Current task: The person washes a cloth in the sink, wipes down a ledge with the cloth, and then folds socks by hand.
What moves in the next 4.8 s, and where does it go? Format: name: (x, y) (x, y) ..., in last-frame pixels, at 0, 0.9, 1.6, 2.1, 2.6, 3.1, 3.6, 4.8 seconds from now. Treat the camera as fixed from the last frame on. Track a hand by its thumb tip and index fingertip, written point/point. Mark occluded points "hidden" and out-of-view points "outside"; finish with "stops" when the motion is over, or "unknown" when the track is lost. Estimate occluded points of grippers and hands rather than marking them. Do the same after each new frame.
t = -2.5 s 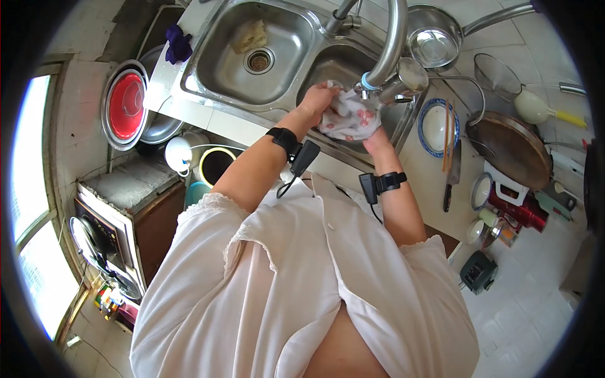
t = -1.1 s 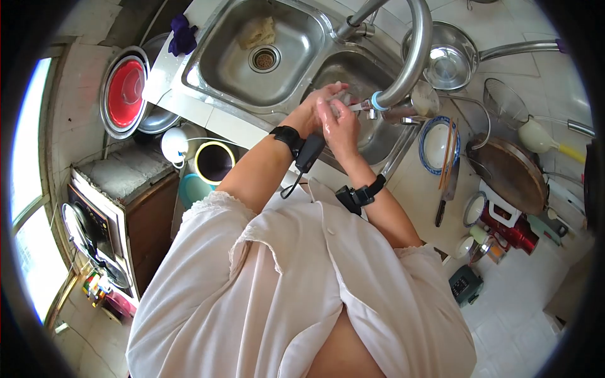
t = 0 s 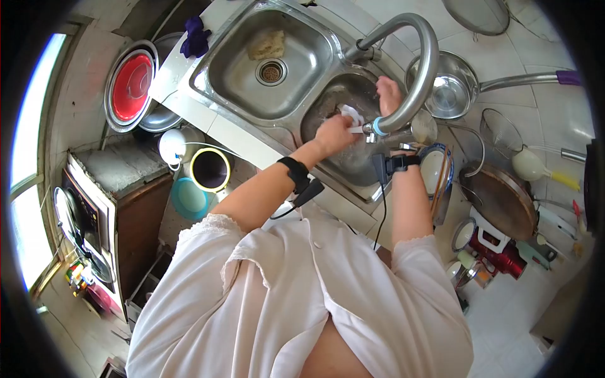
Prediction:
white cloth with pink floral print: (350, 116) (338, 122) (340, 124) (340, 134) (343, 126) (335, 127) (342, 116) (346, 125)
left hand: (358, 137)/(352, 128) (320, 116)/(325, 119) (312, 111)/(318, 110) (319, 116)/(325, 121) (330, 110)/(330, 101) (321, 105)/(336, 109) (339, 112)/(350, 116) (342, 99)/(346, 105)
right hand: (378, 83)/(380, 78) (352, 108)/(343, 107) (379, 131)/(385, 123) (369, 135)/(377, 131) (368, 151)/(371, 147) (347, 107)/(347, 108) (340, 109)/(348, 110) (361, 113)/(356, 112)

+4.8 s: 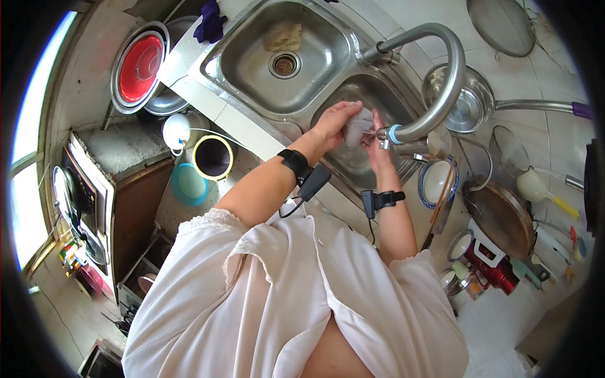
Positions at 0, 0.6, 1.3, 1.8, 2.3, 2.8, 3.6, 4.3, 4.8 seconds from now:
white cloth with pink floral print: (358, 127) (366, 128) (361, 129) (359, 123) (358, 123) (357, 134) (276, 148) (392, 254) (406, 313)
left hand: (358, 100)/(360, 107) (365, 114)/(364, 119) (364, 137)/(360, 123) (354, 107)/(362, 114) (352, 106)/(352, 112) (366, 122)/(357, 125) (283, 121)/(285, 107) (349, 229)/(354, 224) (403, 291)/(404, 298)
right hand: (374, 116)/(368, 115) (382, 110)/(369, 115) (401, 57)/(411, 54) (364, 118)/(369, 104) (380, 108)/(366, 111) (366, 113)/(349, 118) (273, 165)/(282, 147) (388, 266)/(394, 262) (406, 324)/(402, 314)

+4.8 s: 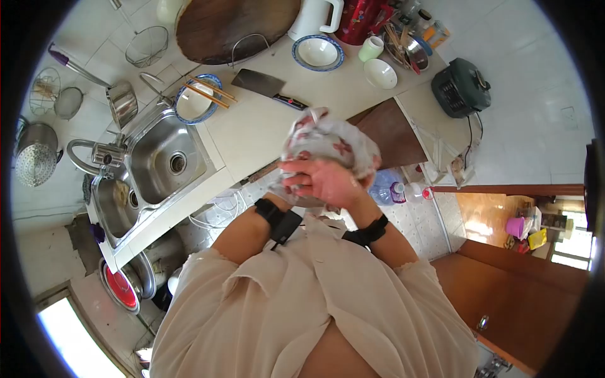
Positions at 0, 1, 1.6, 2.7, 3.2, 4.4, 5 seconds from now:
white cloth with pink floral print: (331, 148) (363, 130) (433, 133) (501, 234) (529, 235) (540, 154) (535, 112)
left hand: (303, 148)/(324, 146) (362, 121)/(367, 122) (422, 131)/(426, 134) (505, 228)/(502, 234) (534, 220)/(530, 224) (540, 149)/(541, 151) (530, 109)/(530, 108)
right hand: (312, 158)/(285, 165) (358, 145)/(354, 151) (447, 127)/(431, 110) (512, 241)/(507, 241) (532, 251)/(533, 246) (542, 149)/(540, 149) (540, 113)/(538, 112)

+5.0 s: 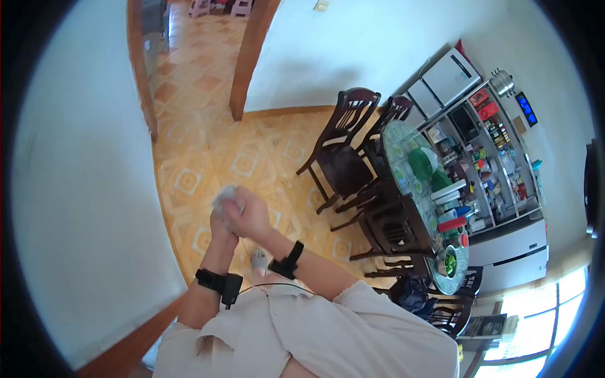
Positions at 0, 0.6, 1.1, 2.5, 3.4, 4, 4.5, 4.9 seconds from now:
white cloth with pink floral print: (226, 203) (213, 96) (209, 50) outside outside outside outside outside
left hand: (217, 195)/(231, 192) (204, 92)/(213, 91) (204, 47)/(211, 48) outside outside outside outside outside
right hand: (225, 202)/(235, 199) (213, 84)/(218, 85) (211, 40)/(213, 43) outside outside outside outside outside

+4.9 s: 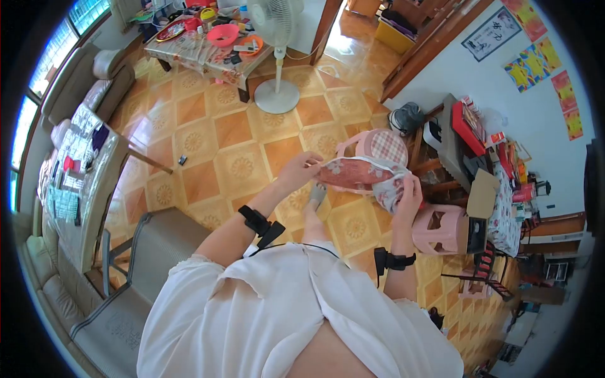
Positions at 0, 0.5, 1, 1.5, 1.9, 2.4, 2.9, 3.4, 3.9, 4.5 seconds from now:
white cloth with pink floral print: (364, 178) (382, 63) (391, 30) (393, 5) outside outside outside outside outside outside
left hand: (318, 161)/(320, 158) (376, 57)/(382, 60) (397, 11)/(400, 17) (390, 5)/(393, 7) outside outside outside outside outside outside
right hand: (407, 176)/(400, 179) (386, 68)/(384, 62) (398, 35)/(392, 38) (393, 1)/(394, 4) outside outside outside outside outside outside

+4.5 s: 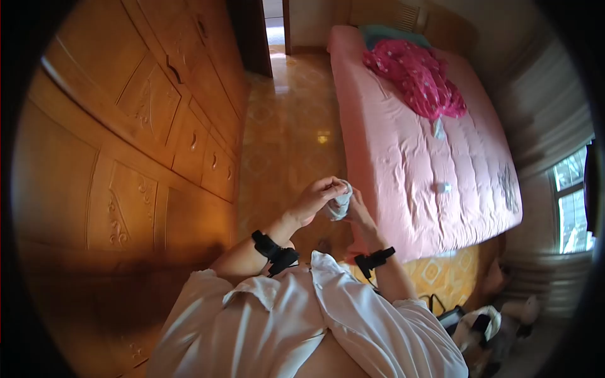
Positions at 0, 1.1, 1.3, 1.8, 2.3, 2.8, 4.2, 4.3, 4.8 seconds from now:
white cloth with pink floral print: (338, 199) (308, 24) (311, 10) outside outside outside outside outside outside
left hand: (342, 186)/(345, 190) (302, 17)/(306, 18) (307, 2)/(309, 3) outside outside outside outside outside outside
right hand: (347, 191)/(341, 189) (311, 18)/(313, 20) (314, 8)/(316, 12) (297, 3)/outside outside outside outside outside outside

